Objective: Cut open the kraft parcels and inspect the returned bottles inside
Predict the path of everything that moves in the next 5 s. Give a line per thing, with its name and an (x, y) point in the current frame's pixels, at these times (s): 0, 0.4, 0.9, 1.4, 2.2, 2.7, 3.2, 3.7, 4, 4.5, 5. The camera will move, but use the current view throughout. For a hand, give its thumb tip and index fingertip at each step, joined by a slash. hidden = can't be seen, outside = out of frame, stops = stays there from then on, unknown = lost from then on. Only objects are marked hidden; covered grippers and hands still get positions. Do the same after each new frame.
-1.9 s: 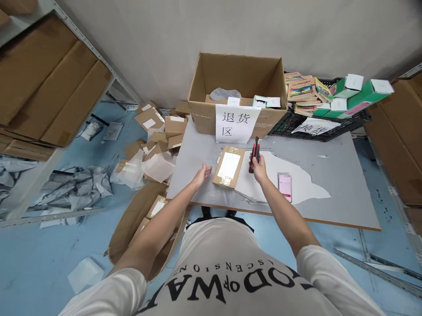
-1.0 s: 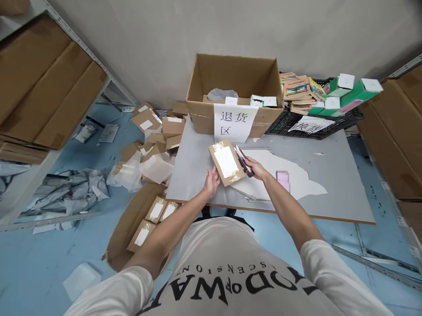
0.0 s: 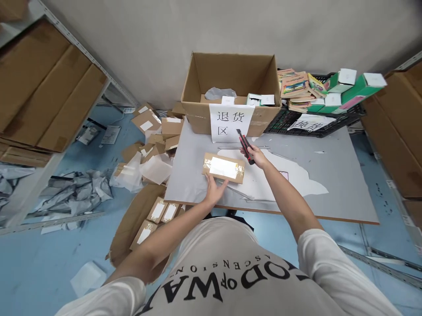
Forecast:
red and black utility knife: (246, 147) (258, 184) (253, 184) (252, 182) (251, 181) (256, 181) (255, 181) (257, 189) (255, 194) (269, 184) (253, 176)
left hand: (227, 179)/(209, 169) (228, 171)/(223, 153) stops
right hand: (246, 148)/(245, 147) (257, 187)/(258, 178) (254, 187)/(254, 176) (253, 184)/(255, 174) (252, 184)/(254, 174) (256, 182)/(255, 173) (256, 183)/(253, 174) (258, 193)/(255, 183) (257, 196)/(254, 186) (271, 188)/(270, 177) (252, 182)/(256, 174)

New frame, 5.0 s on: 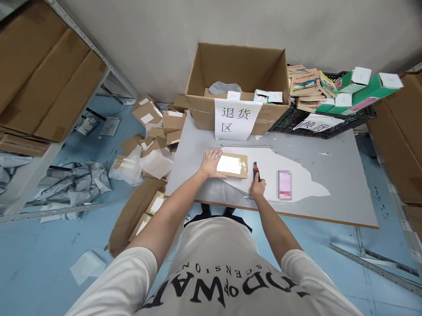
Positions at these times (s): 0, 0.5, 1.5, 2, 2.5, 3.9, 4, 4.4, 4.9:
left hand: (226, 177)/(221, 151) (224, 183)/(223, 161) (227, 191)/(226, 169) (226, 192)/(226, 170) (222, 188)/(224, 166) (202, 170)/(212, 153) (206, 169)/(212, 153) (218, 172)/(207, 154) (203, 166)/(206, 159)
right hand: (254, 182)/(257, 173) (255, 173)/(262, 163) (231, 162)/(228, 155) (232, 144)/(236, 147) (233, 145)/(237, 142) (233, 192)/(224, 181) (233, 190)/(226, 178) (235, 174)/(247, 164) (253, 170)/(252, 166)

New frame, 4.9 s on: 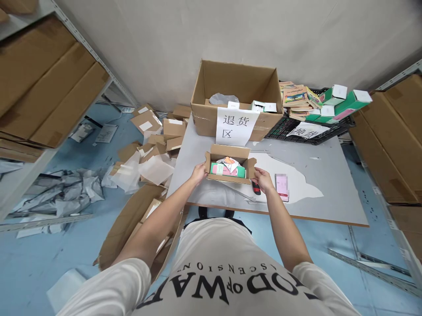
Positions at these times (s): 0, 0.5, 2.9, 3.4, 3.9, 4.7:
small kraft parcel: (229, 165) (229, 165) hidden hidden hidden (210, 150)
green and pink product box: (228, 170) (228, 170) (227, 142) (266, 140) (248, 171) (245, 174)
right hand: (254, 172)/(252, 168) (255, 170)/(262, 159) (228, 147)/(229, 125) (271, 148)/(284, 126) (247, 175)/(255, 163) (245, 183)/(253, 165)

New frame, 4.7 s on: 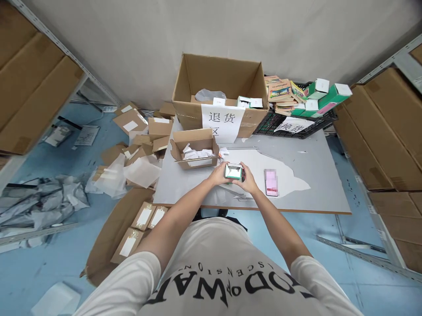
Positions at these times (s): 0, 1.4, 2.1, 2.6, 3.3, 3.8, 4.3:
green and pink product box: (233, 173) (230, 173) (236, 162) (240, 162) (233, 170) (232, 170) (229, 167)
left hand: (233, 182)/(231, 164) (232, 180)/(233, 168) (218, 170)/(214, 169) (221, 173)/(220, 168) (232, 179)/(231, 159) (231, 159)/(227, 167) (229, 157)/(229, 164)
right hand: (233, 182)/(240, 163) (241, 179)/(247, 165) (248, 173)/(248, 168) (245, 167)/(250, 157) (233, 178)/(234, 163) (240, 177)/(242, 160) (231, 175)/(234, 167)

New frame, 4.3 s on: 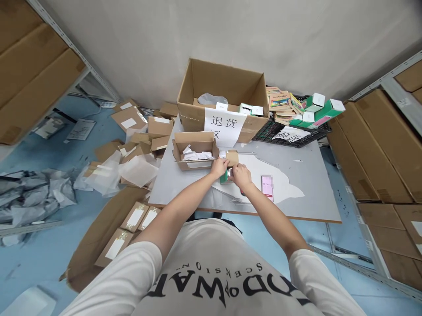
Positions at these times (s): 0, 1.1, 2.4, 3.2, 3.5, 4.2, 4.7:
cream bottle with silver lid: hidden (233, 171) (247, 164) (238, 188) (239, 175) (243, 182) (240, 178)
left hand: (229, 161)/(228, 168) (233, 184)/(230, 169) (248, 189)/(238, 158) (230, 187)/(244, 188) (244, 197)/(231, 173) (239, 198)/(243, 183) (236, 200)/(232, 175)
right hand: (230, 179)/(234, 171) (235, 176)/(236, 166) (256, 151)/(258, 146) (255, 168)/(248, 164) (248, 159)/(250, 151) (261, 160)/(248, 152) (241, 196)/(244, 163)

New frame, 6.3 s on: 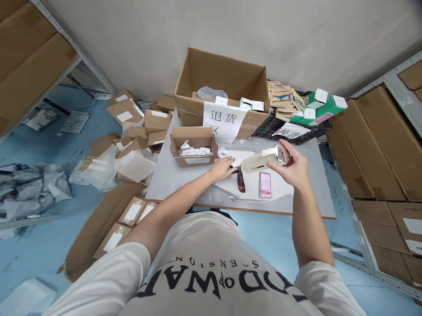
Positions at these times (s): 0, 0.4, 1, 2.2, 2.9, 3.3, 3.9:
cream bottle with silver lid: (264, 160) (256, 161) (243, 161) hidden hidden hidden hidden
left hand: (236, 170)/(235, 160) (234, 156)/(232, 156) (230, 155)/(231, 158) (229, 154)/(228, 159) (229, 154)/(228, 159) (230, 153)/(229, 158) (230, 164)/(239, 162)
right hand: (268, 166)/(279, 141) (258, 170)/(269, 145) (245, 168)/(250, 147) (232, 170)/(237, 163) (230, 173)/(231, 165) (236, 168)/(230, 163) (238, 173)/(244, 157)

